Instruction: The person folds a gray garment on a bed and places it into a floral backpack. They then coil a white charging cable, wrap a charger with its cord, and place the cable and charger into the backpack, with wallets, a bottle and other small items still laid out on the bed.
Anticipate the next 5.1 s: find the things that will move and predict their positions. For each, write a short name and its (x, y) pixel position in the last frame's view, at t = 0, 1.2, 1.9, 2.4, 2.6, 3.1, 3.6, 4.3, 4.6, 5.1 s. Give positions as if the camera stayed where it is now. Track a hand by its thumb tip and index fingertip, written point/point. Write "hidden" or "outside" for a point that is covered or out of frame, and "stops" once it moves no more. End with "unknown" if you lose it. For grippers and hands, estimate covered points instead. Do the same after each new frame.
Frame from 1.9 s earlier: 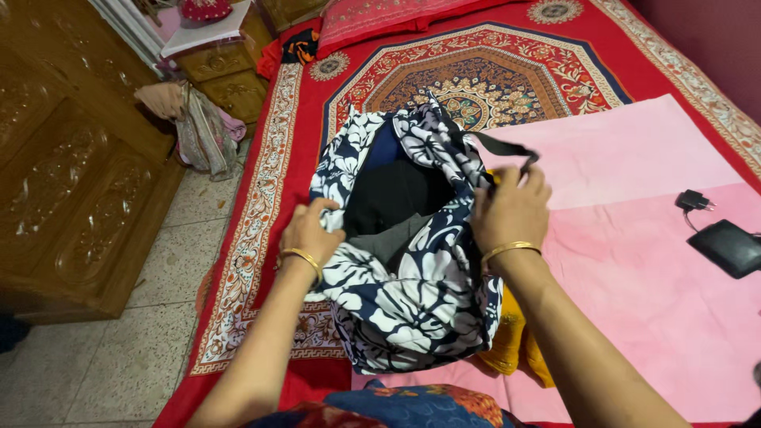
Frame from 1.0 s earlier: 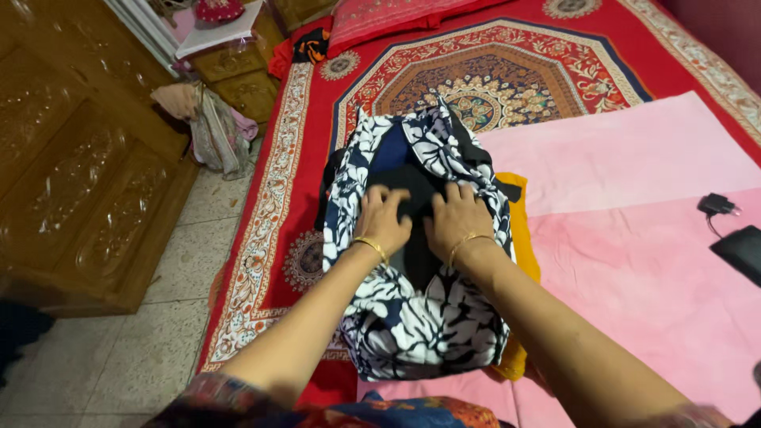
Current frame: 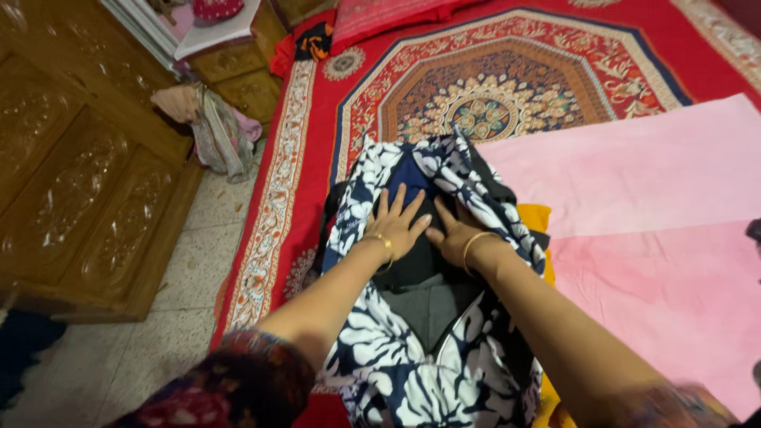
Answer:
navy and white floral bag: (430, 283) (430, 283) (430, 283) (430, 283) (430, 283) (430, 283) (430, 283) (435, 302) stops
left hand: (430, 219)/(421, 191) (441, 358)/(441, 290) (460, 231)/(463, 207) (456, 236)/(451, 199) (453, 220)/(448, 187) (464, 218)/(455, 182) (446, 267)/(448, 234) (411, 309)/(401, 272) (423, 346)/(405, 341) (424, 369)/(409, 364)
right hand: (421, 232)/(435, 196) (430, 373)/(423, 316) (416, 309)/(428, 261) (425, 367)/(405, 310) (416, 326)/(419, 270) (418, 302)/(429, 257) (421, 356)/(408, 313) (524, 285)/(537, 268) (491, 255)/(499, 251) (458, 314)/(469, 288)

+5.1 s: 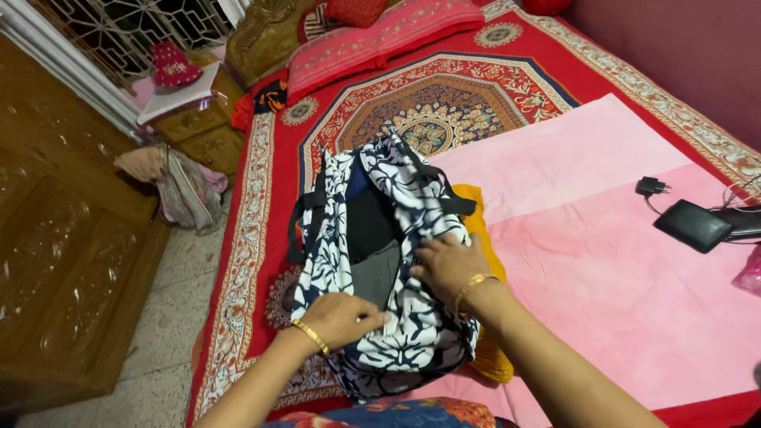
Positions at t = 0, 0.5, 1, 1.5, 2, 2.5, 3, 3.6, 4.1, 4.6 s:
navy and white floral bag: (386, 267) (388, 266) (381, 261) (357, 235) stops
left hand: (388, 322)/(377, 325) (414, 263)/(418, 243) (382, 259)/(358, 238) (398, 222)/(379, 189) (583, 253)/(601, 238) (636, 331)/(652, 323) (660, 330)/(673, 324) (626, 330)/(631, 325) (627, 307)/(628, 305) (598, 356)/(598, 347)
right hand: (408, 268)/(414, 249) (425, 276)/(427, 238) (488, 300)/(490, 274) (611, 292)/(606, 290) (686, 308)/(679, 313) (717, 311)/(703, 321) (757, 272)/(741, 285) (744, 285)/(744, 244) (733, 294)/(714, 242) (728, 276)/(718, 217)

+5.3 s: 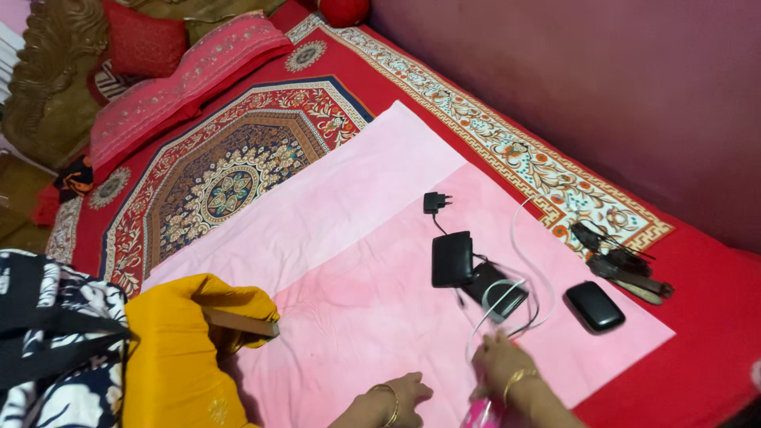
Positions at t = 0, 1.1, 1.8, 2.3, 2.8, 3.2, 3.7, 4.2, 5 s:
white charging cable: (514, 297) (368, 183) (280, 168) (133, 118) (161, 234) (69, 287) (168, 167) (161, 221) (105, 308)
black rectangular wallet: (495, 291) (482, 303) stops
pink bottle with red cap: (483, 410) (433, 397) stops
left hand: (414, 426)/(427, 396) (422, 252)/(425, 233) (298, 184)/(321, 208) (258, 206)/(277, 232) (255, 210)/(266, 246) (151, 202)/(181, 234) (47, 167)/(141, 134) (252, 162)/(257, 118) (208, 208)/(257, 263)
right hand: (479, 400)/(482, 367) (370, 156)/(378, 176) (400, 128)/(447, 167) outside/(235, 17) (344, 194)/(370, 98) (272, 141)/(283, 161) (412, 169)/(410, 189) (257, 306)/(291, 317) (279, 236)/(320, 256)

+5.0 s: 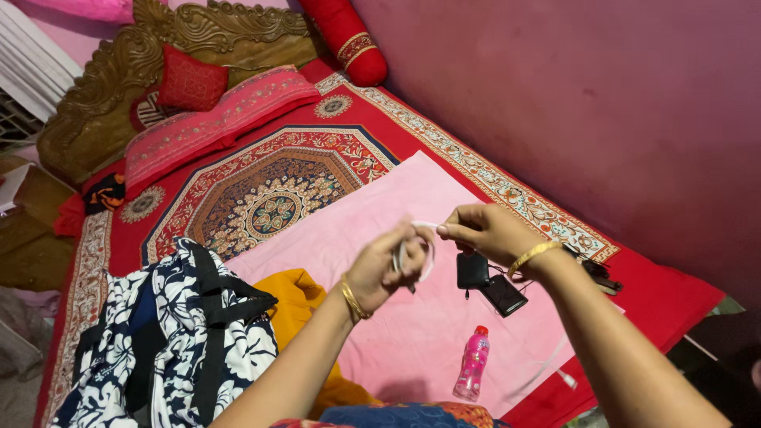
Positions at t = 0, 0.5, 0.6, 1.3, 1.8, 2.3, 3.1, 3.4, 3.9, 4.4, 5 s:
white charging cable: (416, 246) (383, 230) (399, 237) (378, 216) (419, 285) (425, 261) (402, 260) (421, 260) (425, 278) (424, 267) (413, 270)
left hand: (403, 214)/(429, 243) (398, 208)/(395, 183) (410, 220)/(418, 235) (344, 178)/(363, 165) (416, 260)/(431, 297) (430, 259)/(411, 289) (397, 216)/(419, 212) (415, 222)/(446, 272) (403, 245)/(417, 272) (400, 222)/(407, 258) (404, 231)/(408, 255)
right hand: (439, 230)/(451, 244) (406, 267)/(412, 273) (416, 254)/(431, 259) (408, 277)/(417, 286) (448, 248)/(450, 244) (440, 214)/(444, 221) (429, 277)/(409, 273) (432, 232)/(433, 249) (442, 234)/(431, 237) (442, 241)/(434, 254) (421, 252)/(425, 271)

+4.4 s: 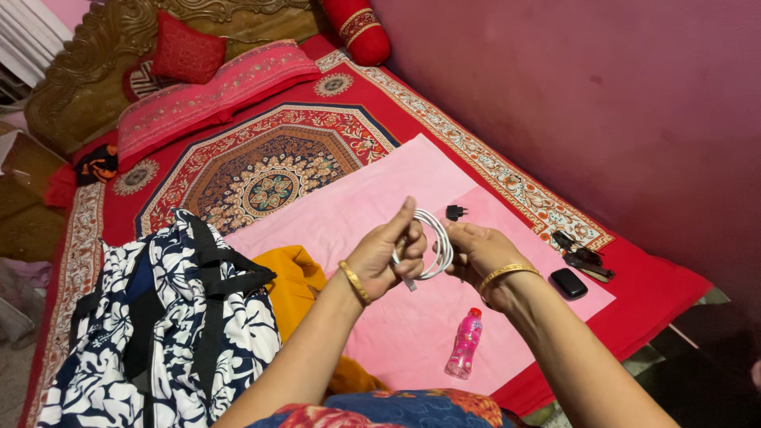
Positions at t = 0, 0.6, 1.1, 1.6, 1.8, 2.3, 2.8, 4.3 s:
white charging cable: (426, 245) (415, 247) (421, 248) (399, 265) (387, 278) (372, 281) (369, 253) (317, 265)
left hand: (404, 198)/(409, 235) (407, 208)/(410, 233) (411, 216)/(418, 228) (400, 233)/(391, 241) (388, 247)/(383, 243) (371, 248)/(371, 247) (357, 232)/(363, 226) (303, 287)/(313, 285)
right hand: (444, 220)/(436, 233) (424, 230)/(426, 249) (441, 228)/(434, 246) (412, 255)/(415, 274) (404, 268)/(405, 285) (394, 270)/(392, 264) (385, 260)/(385, 240) (331, 252)/(332, 249)

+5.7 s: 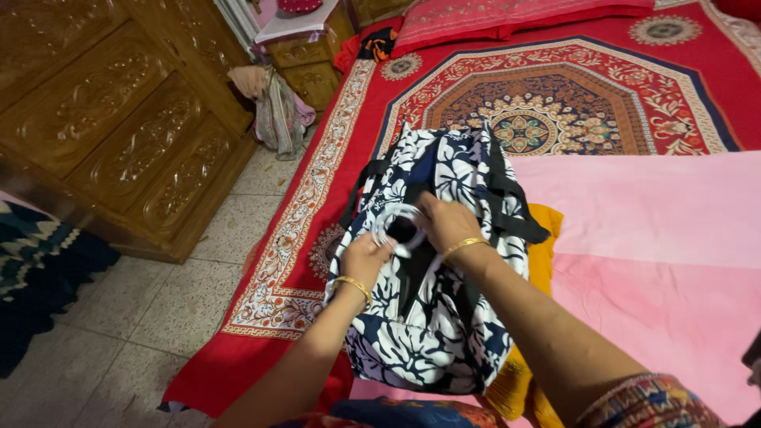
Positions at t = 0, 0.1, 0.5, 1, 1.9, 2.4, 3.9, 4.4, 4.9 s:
white charging cable: (398, 229) (410, 240) (431, 241) (441, 260) hidden hidden hidden hidden hidden
left hand: (397, 242)/(391, 243) (402, 251)/(389, 253) (419, 255)/(399, 256) (427, 285)/(415, 248) (456, 306)/(445, 301) (443, 304)/(462, 292) (472, 286)/(475, 259) (469, 266)/(469, 236) (461, 233)/(465, 208)
right hand: (416, 222)/(423, 214) (425, 235)/(434, 225) (449, 239)/(460, 233) (464, 272)/(481, 264) (430, 239)/(431, 229) (405, 254)/(406, 245) (447, 347)/(449, 314) (545, 383)/(551, 343) (620, 423)/(615, 414)

